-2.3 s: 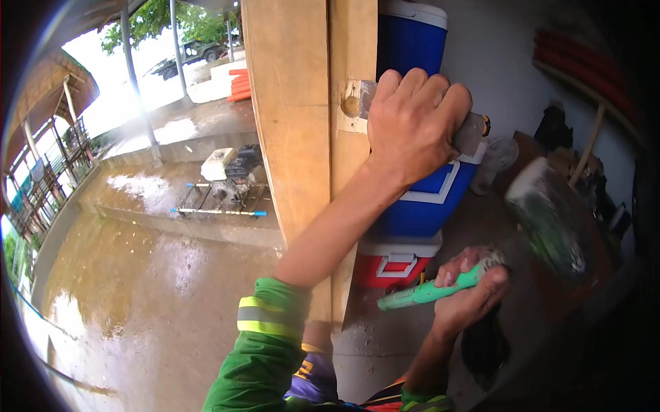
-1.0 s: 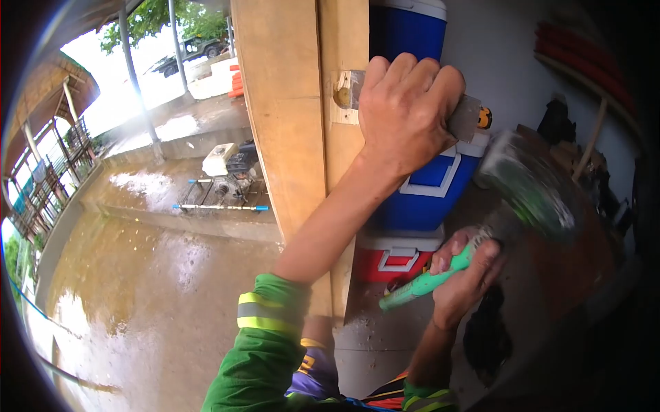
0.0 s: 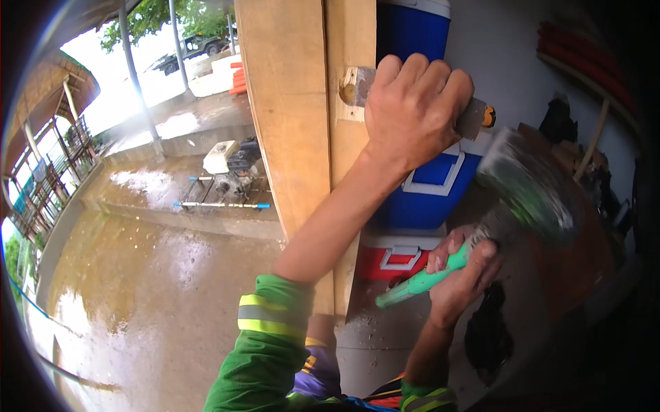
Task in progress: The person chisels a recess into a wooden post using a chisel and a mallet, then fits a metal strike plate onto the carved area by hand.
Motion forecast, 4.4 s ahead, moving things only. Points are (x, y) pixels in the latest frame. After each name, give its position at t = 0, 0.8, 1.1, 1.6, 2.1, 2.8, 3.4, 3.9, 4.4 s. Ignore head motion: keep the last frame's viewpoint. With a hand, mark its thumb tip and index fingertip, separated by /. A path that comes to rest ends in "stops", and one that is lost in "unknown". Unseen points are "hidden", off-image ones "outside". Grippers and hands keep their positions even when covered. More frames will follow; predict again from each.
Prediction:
flat metal chisel blade: (419, 101) (416, 103) (419, 102) (418, 99) (414, 96) (368, 139) (394, 299) (350, 116) (349, 17)
green-handled mallet: (489, 229) (503, 235) (505, 246) (494, 220) (495, 211) (432, 345) (413, 382) (474, 344) (605, 265)
left hand: (460, 102)/(446, 97) (457, 103)/(447, 103) (458, 109)/(450, 107) (449, 99)/(447, 99) (444, 92)/(442, 95) (367, 142)/(385, 107) (385, 312)/(409, 279) (372, 125)/(365, 92) (358, 20)/(365, 3)
right hand: (496, 243)/(472, 223) (520, 249)/(477, 235) (519, 268)/(477, 245) (505, 237)/(464, 236) (505, 228)/(465, 232) (425, 348)/(427, 343) (412, 380)/(412, 378) (462, 356)/(474, 332) (577, 304)/(635, 217)

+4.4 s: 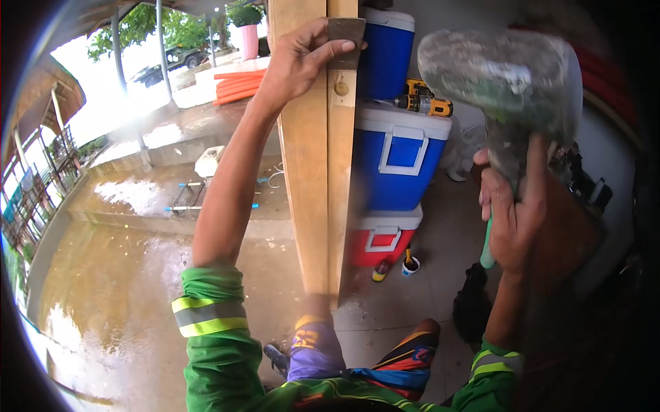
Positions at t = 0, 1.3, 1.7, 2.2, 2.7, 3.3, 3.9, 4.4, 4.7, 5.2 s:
flat metal chisel blade: (345, 43) (356, 48) (351, 44) (352, 48) (352, 47) (351, 46) (344, 57) (341, 39) (343, 39) (343, 44)
green-handled mallet: (507, 144) (500, 52) (456, 16) (522, 43) (521, 42) (521, 39) (509, 46) hidden hidden hidden
left hand: (350, 46)/(354, 35) (356, 51)/(360, 42) (356, 42)/(360, 33) (358, 38)/(367, 31) (351, 38)/(350, 36) (354, 35)/(351, 43) (349, 52)/(334, 60) (341, 39)/(324, 50) (342, 35)/(341, 38) (341, 36)/(344, 31)
right hand: (497, 169)/(523, 116) (449, 58)/outside (435, 21)/outside (437, 0)/outside outside outside (458, 8)/outside unknown

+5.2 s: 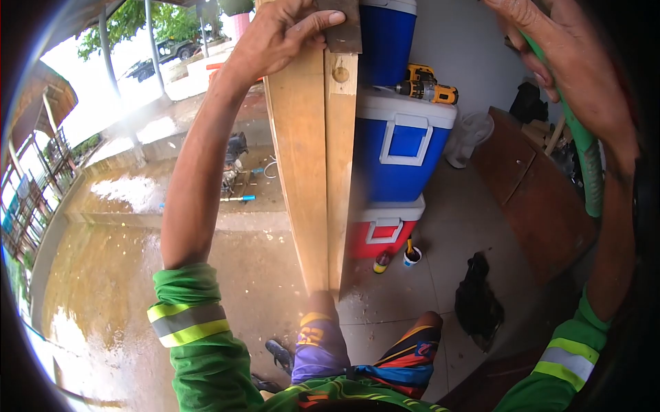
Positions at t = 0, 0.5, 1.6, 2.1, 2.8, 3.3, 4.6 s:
flat metal chisel blade: (342, 23) (349, 30) (347, 35) (347, 29) (347, 36) (348, 42) (339, 79)
green-handled mallet: hidden hidden hidden hidden hidden (557, 58) (493, 33)
left hand: (340, 13)/(344, 8) (344, 21)/(344, 14) (347, 19)/(348, 20) (343, 22)/(341, 14) (347, 15)/(339, 14) (352, 16)/(347, 16) (338, 85)/(313, 79)

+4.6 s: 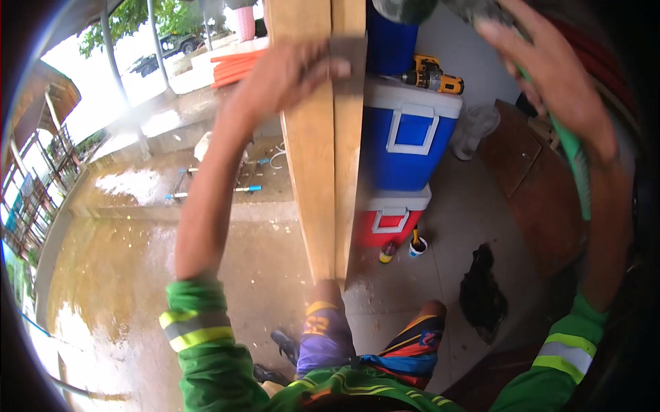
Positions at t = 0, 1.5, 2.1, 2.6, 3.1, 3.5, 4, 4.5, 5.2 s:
flat metal chisel blade: (348, 65) (365, 321) (414, 118) (389, 67) (386, 68) (382, 61) (284, 37) (355, 149) (312, 70)
green-handled mallet: (495, 21) (411, 318) (456, 279) (458, 242) (458, 235) (461, 234) (456, 238) (418, 303) (416, 323)
left hand: (347, 70)/(321, 65) (365, 326)/(368, 321) (435, 140)/(432, 111) (417, 82)/(413, 60) (416, 74)/(407, 62) (415, 60)/(403, 55) (303, 25)/(321, 33) (334, 134)/(343, 125) (316, 69)/(319, 42)
right hand: (489, 38)/outside (405, 320)/(404, 325) (446, 288)/(442, 271) (447, 253)/(445, 239) (450, 246)/(450, 230) (449, 245)/(451, 227) (445, 246)/(457, 220) (415, 307)/(412, 308) (417, 330)/(424, 320)

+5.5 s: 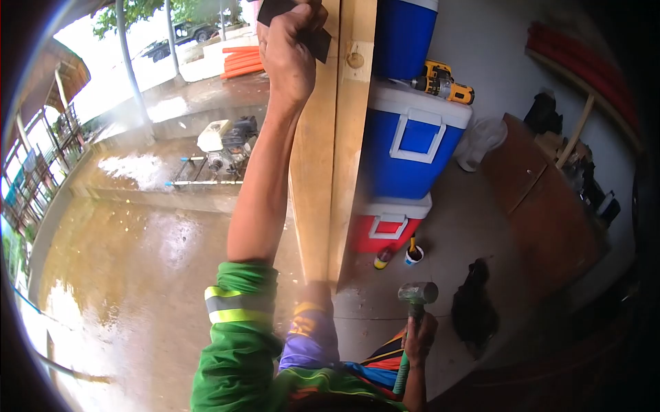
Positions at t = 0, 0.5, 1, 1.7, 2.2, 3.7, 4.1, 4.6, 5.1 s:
flat metal chisel blade: (295, 28) (313, 34) (309, 48) (324, 67) (366, 70) (397, 140) (381, 90) (383, 81) (386, 82)
green-handled mallet: (416, 311) (417, 343) (417, 341) (455, 271) (488, 257) (494, 277) stops
left hand: (298, 12)/(300, 5) (313, 19)/(320, 17) (295, 31)/(312, 40) (340, 46)/(345, 50) (379, 43)/(364, 50) (419, 154)/(415, 148) (414, 91)/(405, 88) (419, 77)/(403, 77) (419, 79)/(406, 80)
right hand: (414, 323)/(426, 311) (411, 344)/(424, 338) (409, 340)/(421, 334) (452, 281)/(452, 272) (453, 274)/(448, 233) (479, 287)/(510, 268) (477, 283)/(510, 263) (474, 280)/(514, 266) (473, 281)/(494, 265)

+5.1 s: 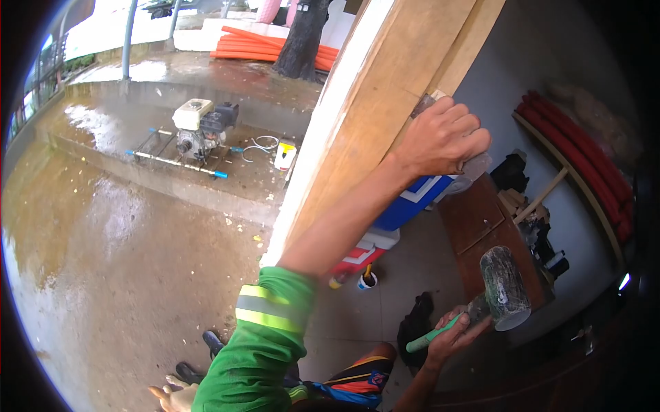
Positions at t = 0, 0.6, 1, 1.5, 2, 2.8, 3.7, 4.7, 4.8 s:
flat metal chisel blade: (451, 137) (452, 137) (461, 143) (454, 136) (455, 132) (453, 135) (455, 134) (318, 329) (320, 325)
green-handled mallet: (478, 308) (478, 306) (477, 304) (477, 306) (478, 305) (505, 256) (502, 301) (358, 354) (340, 347)
left hand: (478, 146)/(471, 144) (474, 147)/(470, 145) (482, 154)/(481, 152) (476, 146)/(473, 145) (476, 143)/(475, 140) (476, 140)/(469, 136) (470, 143)/(470, 136) (330, 338)/(323, 329) (334, 336)/(327, 329)
right hand: (466, 313)/(479, 302) (466, 312)/(478, 301) (463, 310)/(474, 299) (465, 311)/(478, 300) (466, 311)/(480, 300) (474, 263)/(487, 259) (489, 306)/(487, 290) (349, 358)/(367, 350) (332, 356)/(347, 344)

